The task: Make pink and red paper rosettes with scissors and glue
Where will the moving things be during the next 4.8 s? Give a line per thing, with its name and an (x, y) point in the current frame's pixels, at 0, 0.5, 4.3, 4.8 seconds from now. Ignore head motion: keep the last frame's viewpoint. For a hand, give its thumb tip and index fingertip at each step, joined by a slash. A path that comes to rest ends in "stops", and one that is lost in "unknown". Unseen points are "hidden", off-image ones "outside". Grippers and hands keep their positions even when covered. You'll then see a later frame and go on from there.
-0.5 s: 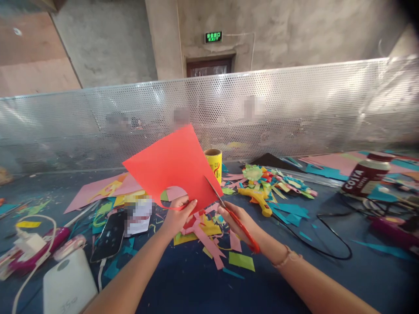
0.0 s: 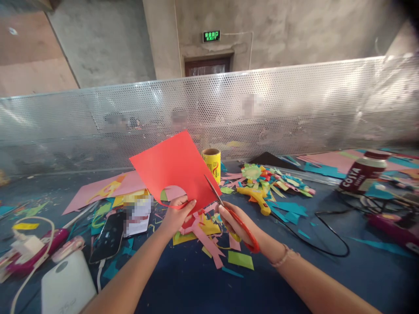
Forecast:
red paper sheet with a round hole: (175, 174) (183, 177) (192, 187) (188, 190)
left hand: (197, 200)/(195, 207) (200, 203)/(199, 209) (210, 212)/(202, 221) (212, 216)/(206, 225)

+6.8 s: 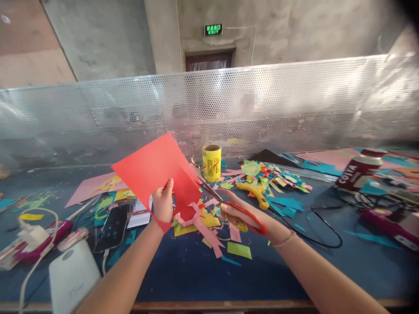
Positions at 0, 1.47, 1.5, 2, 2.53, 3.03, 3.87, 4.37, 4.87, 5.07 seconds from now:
red-handled scissors: (226, 203) (227, 196) (227, 196) (227, 199) (228, 195) (231, 192) (244, 195) (239, 204) (219, 204) (219, 205)
red paper sheet with a round hole: (157, 176) (196, 195) (196, 195) (194, 196) (199, 201) (204, 206) (206, 212) (161, 184) (171, 181) (171, 181)
left hand: (171, 179)/(174, 192) (208, 198)/(209, 196) (208, 198)/(209, 196) (205, 199)/(208, 204) (207, 204)/(206, 217) (213, 208)/(208, 227) (216, 215)/(202, 230) (166, 182)/(165, 181) unknown
right hand: (221, 204)/(216, 195) (223, 195)/(211, 195) (223, 195)/(210, 195) (222, 194)/(212, 204) (224, 192)/(212, 198) (228, 188)/(216, 198) (234, 183)/(234, 203) (224, 201)/(233, 198) (224, 208)/(222, 201) (224, 207)/(222, 204)

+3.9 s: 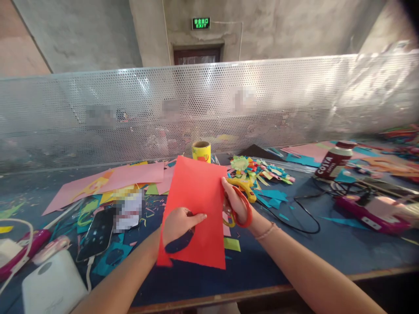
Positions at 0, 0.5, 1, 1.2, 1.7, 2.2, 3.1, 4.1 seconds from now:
red-handled scissors: (232, 190) (228, 198) (210, 200) (209, 201) (219, 191) (212, 195) (215, 193) (209, 215)
red paper sheet with a round hole: (195, 210) (149, 184) (160, 180) stops
red paper strip: hidden (204, 197) (201, 194) (200, 195) (187, 182) (177, 179) (177, 186) (151, 179)
left hand: (205, 212)/(192, 228) (155, 181)/(154, 181) unknown
right hand: (222, 179)/(223, 199) (214, 197)/(222, 194) (214, 204)/(212, 197) (214, 202)/(212, 199) (211, 198)/(213, 191) (200, 206)/(205, 197) (200, 202)/(207, 195) (197, 216)/(199, 212)

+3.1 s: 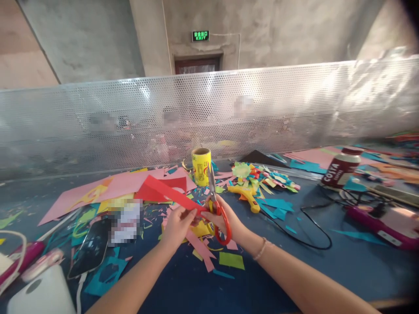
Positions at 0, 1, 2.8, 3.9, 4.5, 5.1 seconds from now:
red-handled scissors: (215, 203) (209, 228) (236, 192) (203, 228) (205, 229) (203, 223)
red paper strip: (175, 195) (148, 188) (164, 195) (181, 201) (185, 201) (185, 201)
left hand: (198, 208)/(196, 211) (178, 199)/(175, 198) (168, 193)/(164, 193) (174, 200)/(169, 197) (182, 202)/(182, 202) (183, 201)/(181, 201)
right hand: (199, 214)/(207, 205) (197, 229)/(199, 224) (220, 192)/(228, 187) (192, 232)/(196, 227) (192, 227)/(192, 222) (190, 228)/(192, 223)

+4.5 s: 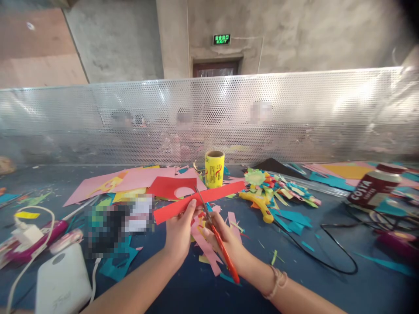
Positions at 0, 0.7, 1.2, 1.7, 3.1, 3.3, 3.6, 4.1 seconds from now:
red-handled scissors: (215, 230) (214, 224) (214, 224) (217, 217) (229, 213) (226, 215) (222, 231) (221, 233)
red paper strip: (198, 201) (198, 200) (196, 200) (183, 208) (201, 207) (182, 194) (175, 190) (180, 193)
left hand: (195, 201)/(194, 201) (196, 200)/(194, 200) (197, 200)/(194, 199) (200, 205)/(198, 203) (211, 213)/(209, 215) (192, 198)/(191, 201) (184, 193)/(183, 197) (189, 197)/(190, 197)
right hand: (203, 227)/(202, 222) (201, 227)/(202, 223) (201, 224)/(208, 228) (207, 218)/(211, 224) (213, 215)/(219, 211) (213, 217)/(218, 211) (209, 226)/(213, 222) (208, 228)/(211, 225)

